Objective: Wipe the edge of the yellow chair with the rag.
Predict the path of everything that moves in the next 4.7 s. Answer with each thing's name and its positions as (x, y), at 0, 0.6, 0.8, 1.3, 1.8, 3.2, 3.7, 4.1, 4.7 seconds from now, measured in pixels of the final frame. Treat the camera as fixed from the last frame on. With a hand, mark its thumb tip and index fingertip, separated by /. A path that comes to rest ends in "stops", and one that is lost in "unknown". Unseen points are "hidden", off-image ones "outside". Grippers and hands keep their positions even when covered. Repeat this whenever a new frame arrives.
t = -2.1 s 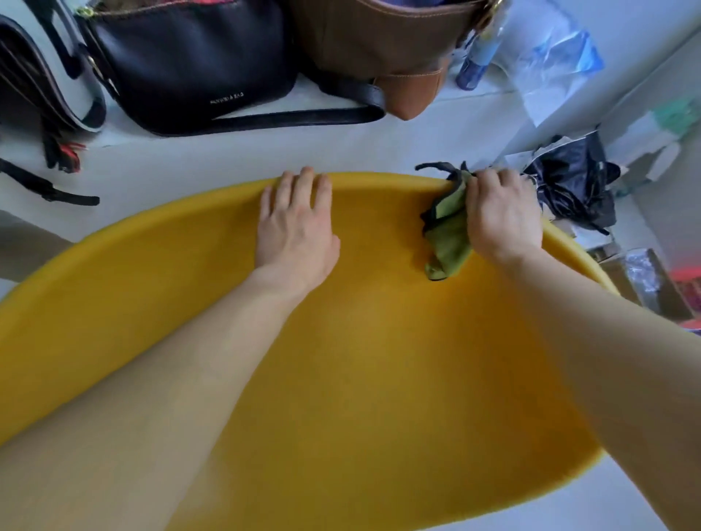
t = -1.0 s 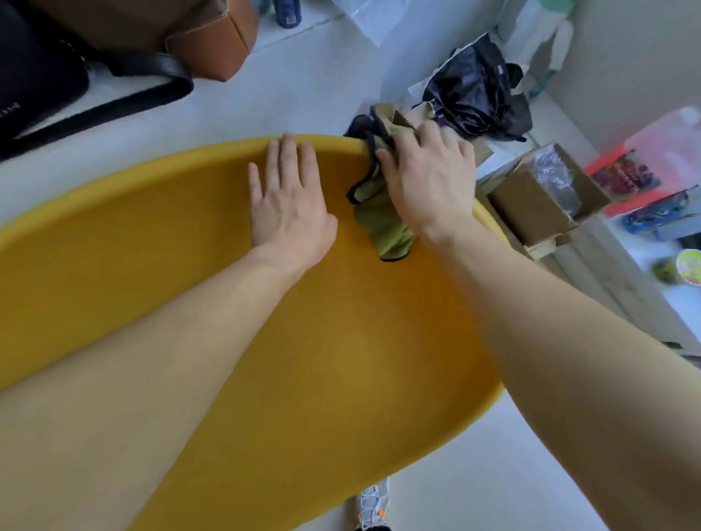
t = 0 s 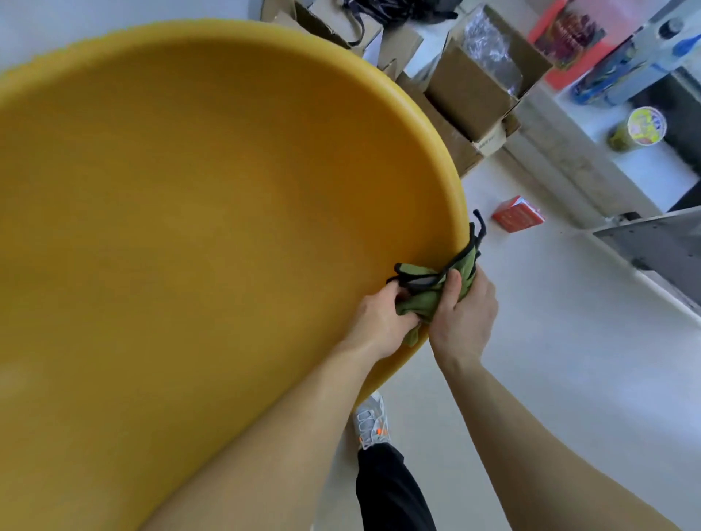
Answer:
green rag with black trim: (436, 285) (433, 306) (370, 373) (373, 370) (360, 382) outside outside outside outside
left hand: (419, 312)/(414, 292) (405, 331)/(408, 312) (346, 382)/(348, 364) (341, 387)/(353, 369) (348, 395)/(351, 377) outside outside outside outside
right hand: (457, 271)/(460, 268) (441, 307)/(443, 298) (386, 369)/(378, 369) (359, 375)/(386, 375) (374, 372)/(395, 374) outside (212, 527)/(182, 474) (224, 526)/(186, 471) (228, 508)/(195, 467)

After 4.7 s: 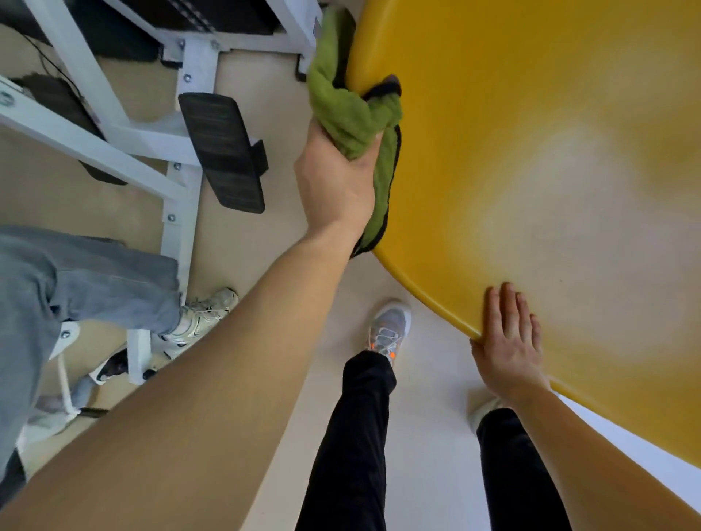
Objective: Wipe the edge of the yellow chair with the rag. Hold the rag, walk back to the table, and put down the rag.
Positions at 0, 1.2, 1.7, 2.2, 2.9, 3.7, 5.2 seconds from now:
green rag with black trim: (356, 120) (343, 169) (385, 33) outside outside outside hidden
left hand: (378, 129)/(350, 124) (374, 155)/(353, 159) (403, 67)/outside outside (390, 57)/(351, 66) (387, 90)/(373, 105) unknown
right hand: (476, 344)/(499, 293) (423, 301)/(443, 248) (427, 295)/(449, 239) (396, 20)/(383, 48) (389, 45)/(351, 1) outside unknown

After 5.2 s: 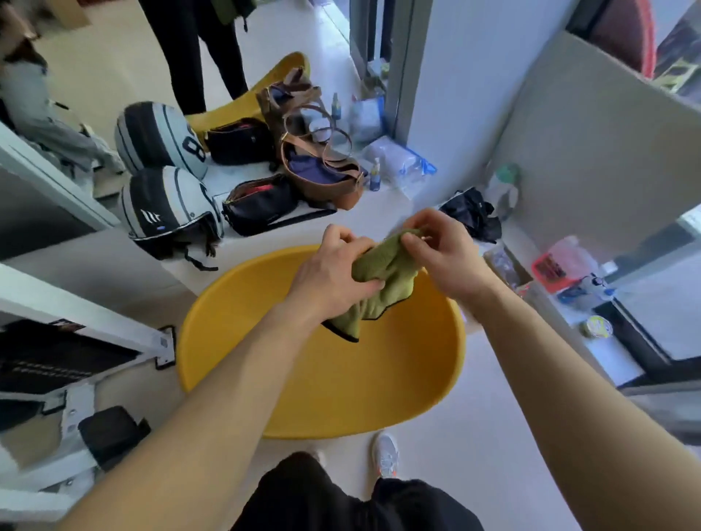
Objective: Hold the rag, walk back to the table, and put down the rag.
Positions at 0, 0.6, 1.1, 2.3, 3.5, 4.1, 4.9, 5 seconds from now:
green rag with black trim: (381, 279) (461, 370) outside hidden hidden hidden hidden hidden
left hand: (384, 282)/(376, 248) (448, 326)/(451, 324) outside unknown
right hand: (402, 235)/(401, 235) (525, 346)/(527, 347) outside unknown

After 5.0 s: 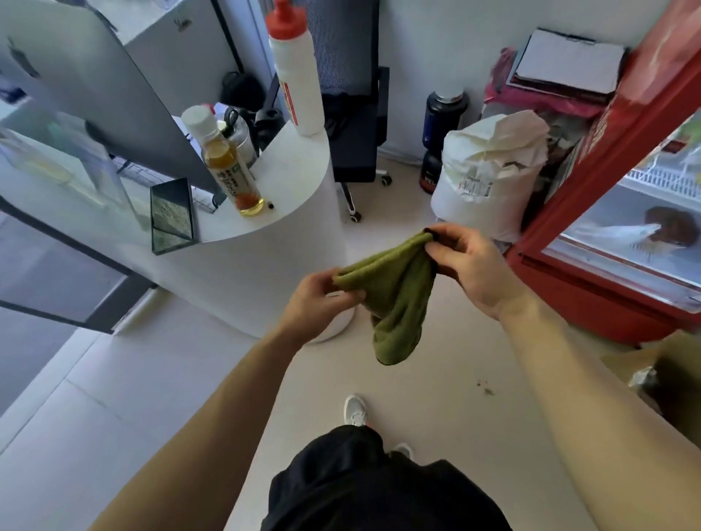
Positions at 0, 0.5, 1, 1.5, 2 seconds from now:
green rag with black trim: (394, 290) (406, 230) (403, 242) (363, 191) (294, 147)
left hand: (369, 295)/(361, 286) (393, 213)/(395, 210) (384, 237)/(345, 216) (344, 185)/(333, 183) (302, 154)/(281, 141)
right hand: (426, 244)/(415, 239) (456, 148)/(425, 159) (418, 242)/(399, 210) (366, 165)/(363, 167) (309, 148)/(295, 120)

